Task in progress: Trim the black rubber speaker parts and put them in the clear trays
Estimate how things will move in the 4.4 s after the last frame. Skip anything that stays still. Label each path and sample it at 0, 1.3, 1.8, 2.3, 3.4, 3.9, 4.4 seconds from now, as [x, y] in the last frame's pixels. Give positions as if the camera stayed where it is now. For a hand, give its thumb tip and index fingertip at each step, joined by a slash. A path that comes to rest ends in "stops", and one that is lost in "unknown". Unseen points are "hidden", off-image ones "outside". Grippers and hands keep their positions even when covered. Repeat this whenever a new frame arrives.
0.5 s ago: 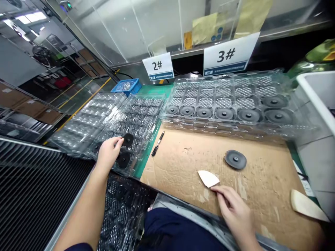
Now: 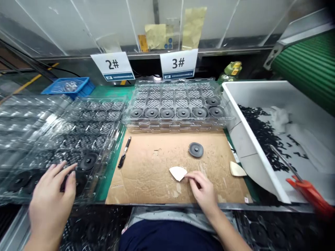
black rubber speaker part: [196, 149] [148, 186] [153, 189] [156, 185] [163, 216] [165, 206] [155, 194]
white wedge-shaped sponge: [178, 173] [172, 178] [174, 175] [138, 199] [167, 183] [193, 184] [150, 210]
left hand: [79, 174]/[79, 163] [133, 191]/[141, 174] [136, 194]/[148, 174] [148, 211]/[154, 179] [155, 224]/[173, 190] [157, 214]/[170, 186] [156, 204]/[163, 182]
right hand: [194, 177]/[186, 176] [175, 181]/[173, 172] [174, 178]/[169, 167] [152, 220]/[141, 200] [179, 200]/[165, 185] [192, 193]/[184, 177] [165, 230]/[150, 211]

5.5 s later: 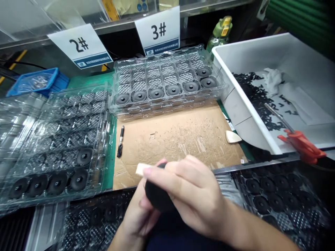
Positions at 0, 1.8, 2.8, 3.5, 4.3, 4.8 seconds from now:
black rubber speaker part: [160, 191] [162, 192] [167, 187] [161, 182] [154, 174] [161, 180]
white wedge-shaped sponge: [144, 170] [160, 150] [169, 178] [169, 169] [162, 196] [170, 162]
left hand: [150, 191]/[159, 163] [147, 203]/[163, 167] [161, 186]/[173, 170] [155, 182]/[162, 161] [156, 180]/[155, 158] unknown
right hand: [178, 184]/[159, 171] [177, 164]/[159, 155] [186, 190]/[166, 188] [186, 179]/[164, 174] [165, 193]/[147, 185] [185, 185]/[167, 175]

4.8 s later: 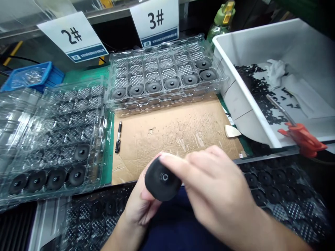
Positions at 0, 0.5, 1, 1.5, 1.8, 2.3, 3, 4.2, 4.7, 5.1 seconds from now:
black rubber speaker part: [157, 175] [165, 181] [159, 176] [168, 175] [168, 184] [175, 203] [188, 196] [268, 199] outside hidden
white wedge-shaped sponge: [165, 156] [154, 155] [176, 149] stops
right hand: [179, 179]/[161, 169] [169, 161]/[154, 153] [177, 150]/[173, 143] [184, 154]/[180, 143] [175, 193]/[176, 193] [183, 220]/[190, 221] [224, 218]/[219, 209] [275, 201]/[274, 197] [249, 173]/[237, 167] [327, 103]/[305, 90]

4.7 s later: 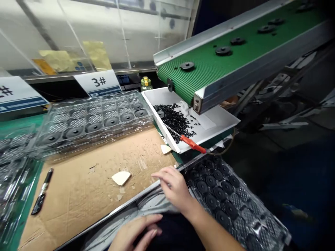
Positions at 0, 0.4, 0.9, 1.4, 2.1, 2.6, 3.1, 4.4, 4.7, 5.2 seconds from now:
black rubber speaker part: [161, 114] hidden hidden hidden [173, 112] [160, 98] hidden [54, 208] [57, 213] [86, 204]
white wedge-shaped sponge: [121, 178] [121, 178] [121, 178] [121, 178] [121, 178] [121, 178] [121, 178] [10, 226] [27, 231] [79, 183]
right hand: [163, 178]/[151, 176] [167, 125]/[159, 121] [161, 109]/[161, 105] unknown

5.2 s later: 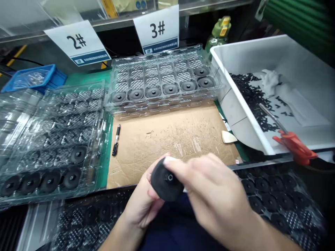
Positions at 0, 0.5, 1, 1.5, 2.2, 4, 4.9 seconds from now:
black rubber speaker part: [168, 178] [177, 182] [166, 172] [156, 169] [161, 172] [147, 178] [162, 182]
white wedge-shaped sponge: [171, 162] [165, 157] [192, 150] [138, 174] [186, 173] [133, 188] [198, 158]
left hand: [160, 185]/[165, 159] [167, 184]/[175, 160] [158, 179]/[166, 156] [156, 174]/[159, 154] [142, 177]/[166, 155] [137, 193]/[147, 159] [145, 195]/[164, 161]
right hand: [182, 186]/[164, 176] [184, 163]/[168, 156] [191, 156]/[184, 146] [160, 187]/[143, 174] [186, 170]/[180, 163] [153, 206]/[132, 190] [196, 166]/[188, 149]

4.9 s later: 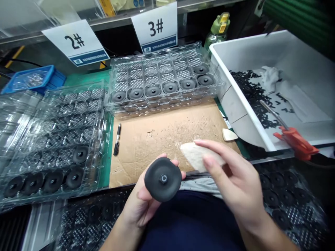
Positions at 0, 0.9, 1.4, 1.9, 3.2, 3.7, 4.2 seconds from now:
black rubber speaker part: [163, 179] [150, 174] [148, 176] [146, 178] hidden [149, 187] [162, 176]
white wedge-shaped sponge: [199, 155] [152, 181] [138, 179] [141, 144] [107, 187] [176, 142] [175, 149]
left hand: [147, 192]/[165, 159] [149, 183]/[149, 159] unknown
right hand: [197, 162]/[188, 146] [154, 186]/[139, 173] [156, 193]/[137, 187] [153, 154]/[141, 145] [128, 189]/[110, 192] [178, 143]/[171, 135] [184, 158]/[176, 150]

